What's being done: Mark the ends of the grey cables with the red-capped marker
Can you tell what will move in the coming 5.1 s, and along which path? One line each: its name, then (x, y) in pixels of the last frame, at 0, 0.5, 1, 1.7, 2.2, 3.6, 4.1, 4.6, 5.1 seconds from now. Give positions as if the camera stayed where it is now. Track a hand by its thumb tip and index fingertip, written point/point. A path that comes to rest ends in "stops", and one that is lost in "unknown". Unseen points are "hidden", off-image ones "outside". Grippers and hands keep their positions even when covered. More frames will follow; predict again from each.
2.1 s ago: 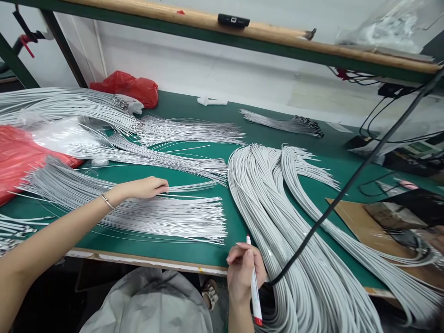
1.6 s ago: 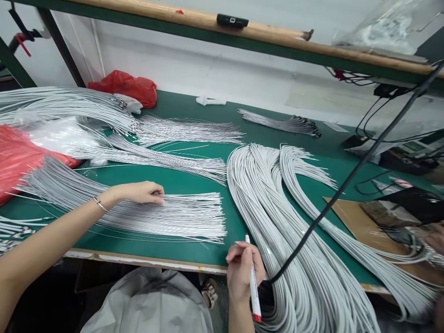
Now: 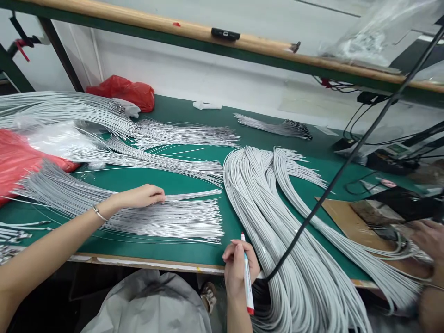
white marker with red cap: (247, 275) (225, 249) (229, 261) (238, 286) (244, 281) (239, 282) (240, 281) (238, 281) (236, 280)
small bunch of thin grey cables: (142, 201) (143, 206) (157, 237) (149, 237) (149, 242) (148, 241) (147, 243) stops
left hand: (169, 197)/(162, 205) (165, 210)/(154, 219) (206, 243)/(195, 249) (210, 239)/(198, 250) (210, 251)/(193, 262) (208, 250)/(205, 258) (213, 253)/(202, 260) (214, 249)/(207, 257) (212, 252)/(205, 260)
right hand: (239, 244)/(231, 244) (204, 236)/(203, 217) (214, 228)/(204, 236) (223, 249)/(242, 222) (218, 249)/(219, 265) (215, 244)/(217, 270) (216, 242)/(218, 268) stops

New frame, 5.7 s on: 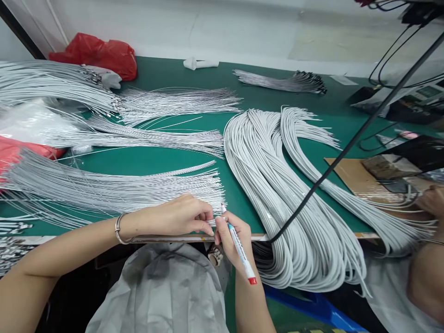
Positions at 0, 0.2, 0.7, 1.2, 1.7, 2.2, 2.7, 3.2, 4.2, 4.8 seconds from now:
white marker with red cap: (239, 248) (240, 246) (234, 257) (242, 249) (242, 246) (242, 245) (242, 248) (245, 264) (269, 250) (253, 250)
small bunch of thin grey cables: (142, 227) (145, 224) (147, 221) (146, 224) (147, 225) (147, 226) (147, 226) (149, 224) (151, 234) (157, 233)
left hand: (215, 230)/(207, 234) (216, 226)/(213, 235) (218, 219)/(211, 227) (216, 231)/(211, 240) (219, 230)/(207, 236) (217, 236)/(204, 238) (215, 231)/(207, 242) (223, 223)/(211, 235) (214, 232)/(204, 239) (215, 230)/(207, 237)
right hand: (215, 217)/(218, 236) (216, 217)/(219, 232) (220, 223)/(222, 203) (215, 219)/(221, 239) (216, 216)/(221, 237) (216, 217)/(221, 237) (216, 219)/(221, 237) (225, 226)/(223, 206) (251, 224)/(245, 227) (229, 225)/(227, 235)

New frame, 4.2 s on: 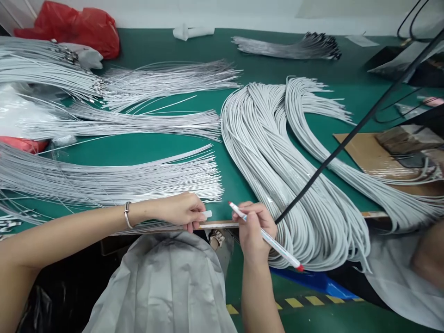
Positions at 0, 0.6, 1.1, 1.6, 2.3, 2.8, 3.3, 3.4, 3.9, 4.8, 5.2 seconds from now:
white marker with red cap: (267, 238) (250, 237) (250, 237) (254, 240) (255, 239) (271, 244) (187, 206) (186, 208) (232, 200) (247, 227) (253, 228)
small bunch of thin grey cables: (142, 227) (149, 225) (152, 225) (152, 224) (152, 225) (148, 226) (131, 241) (123, 245) (156, 227) (120, 129) (126, 143)
left hand: (209, 221)/(199, 228) (210, 219)/(202, 226) (211, 219)/(203, 227) (211, 218)/(202, 227) (210, 220)/(202, 227) (211, 214)/(200, 224) (251, 272)/(274, 289) (240, 270)/(260, 255) (141, 228)/(144, 237) (151, 127)/(150, 129) (162, 137)/(159, 125)
right hand: (248, 211)/(241, 214) (225, 212)/(223, 223) (225, 212)/(223, 225) (226, 214)/(227, 230) (226, 215)/(228, 232) (262, 218)/(248, 203) (178, 223)/(175, 239) (180, 224)/(181, 243) (240, 212)/(222, 223) (229, 216)/(222, 211) (235, 217)/(228, 210)

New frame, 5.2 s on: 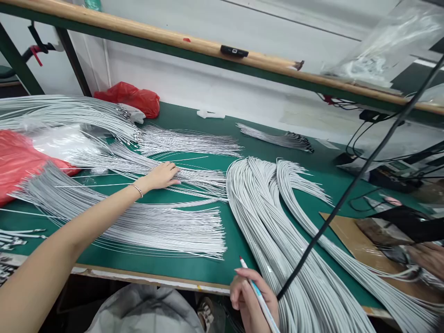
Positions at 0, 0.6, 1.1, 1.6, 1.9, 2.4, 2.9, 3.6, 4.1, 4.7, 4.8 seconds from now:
white marker with red cap: (259, 298) (266, 301) (270, 312) (280, 319) (260, 304) (246, 303) (259, 303) (248, 315) stops
small bunch of thin grey cables: (149, 180) (147, 168) hidden hidden hidden hidden hidden hidden hidden hidden hidden
small bunch of thin grey cables: (149, 205) (149, 205) (152, 206) (152, 194) (149, 215) (147, 255) (145, 253) stops
left hand: (180, 183)/(179, 172) (185, 183)/(186, 170) (186, 204)/(180, 208) (194, 194)/(188, 202) (201, 230)/(189, 242) (220, 277)/(201, 285) (223, 272)/(206, 285) (222, 269)/(206, 281) (217, 273)/(208, 283) (220, 276)/(208, 290) (220, 275)/(206, 288)
right hand: (242, 281)/(235, 271) (247, 280)/(239, 273) (248, 283)/(240, 275) (258, 288)/(249, 280) (239, 269)/(231, 278) (226, 258)/(225, 282) (243, 266)/(229, 267) (223, 269)/(222, 280) (221, 266)/(224, 289) stops

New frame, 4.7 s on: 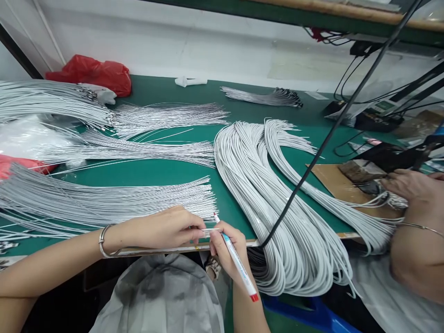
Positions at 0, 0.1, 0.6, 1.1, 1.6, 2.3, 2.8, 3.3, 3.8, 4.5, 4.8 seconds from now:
white marker with red cap: (237, 260) (237, 260) (236, 263) (239, 263) (237, 269) (246, 268) (237, 273) (238, 273) (253, 256) (244, 254) (245, 254)
small bunch of thin grey cables: (142, 235) (142, 235) (142, 239) (139, 233) (135, 232) (138, 240) (142, 245) (144, 247) (148, 249) stops
left hand: (207, 237)/(198, 250) (207, 236)/(197, 249) (206, 243)/(193, 255) (210, 227)/(198, 242) (210, 225)/(201, 240) (212, 230)/(202, 247) (217, 228)/(205, 244) (215, 229)/(205, 242) (208, 235)/(199, 245) stops
right hand: (209, 230)/(213, 246) (209, 230)/(212, 246) (208, 232)/(214, 255) (220, 226)/(214, 211) (215, 229)/(211, 211) (223, 227)/(213, 215) (220, 235)/(219, 212) (226, 235)/(218, 216) (225, 232)/(227, 244) (220, 229)/(220, 242) (222, 229)/(221, 244)

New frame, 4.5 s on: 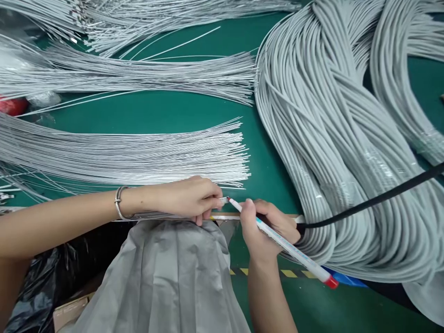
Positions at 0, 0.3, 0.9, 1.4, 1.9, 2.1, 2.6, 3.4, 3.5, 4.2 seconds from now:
white marker with red cap: (282, 241) (285, 244) (288, 246) (297, 270) (290, 234) (286, 214) (281, 229) (291, 240) (290, 240) (289, 244)
small bunch of thin grey cables: (147, 216) (147, 216) (147, 216) (134, 219) (163, 224) (176, 227) outside (92, 68) hidden hidden
small bunch of thin grey cables: hidden hidden hidden hidden hidden hidden hidden (122, 142) (121, 144) (103, 134)
left hand: (227, 206)/(212, 217) (227, 206)/(211, 217) (228, 207)/(211, 217) (235, 212)/(221, 229) (284, 317)/(260, 232) (174, 253)/(182, 221) (102, 52)/(129, 57) (163, 121)/(154, 121) (160, 140)/(150, 142) (146, 117)/(153, 137)
right hand: (246, 200)/(242, 217) (248, 200)/(244, 220) (247, 202)/(246, 224) (275, 216)/(262, 202) unknown

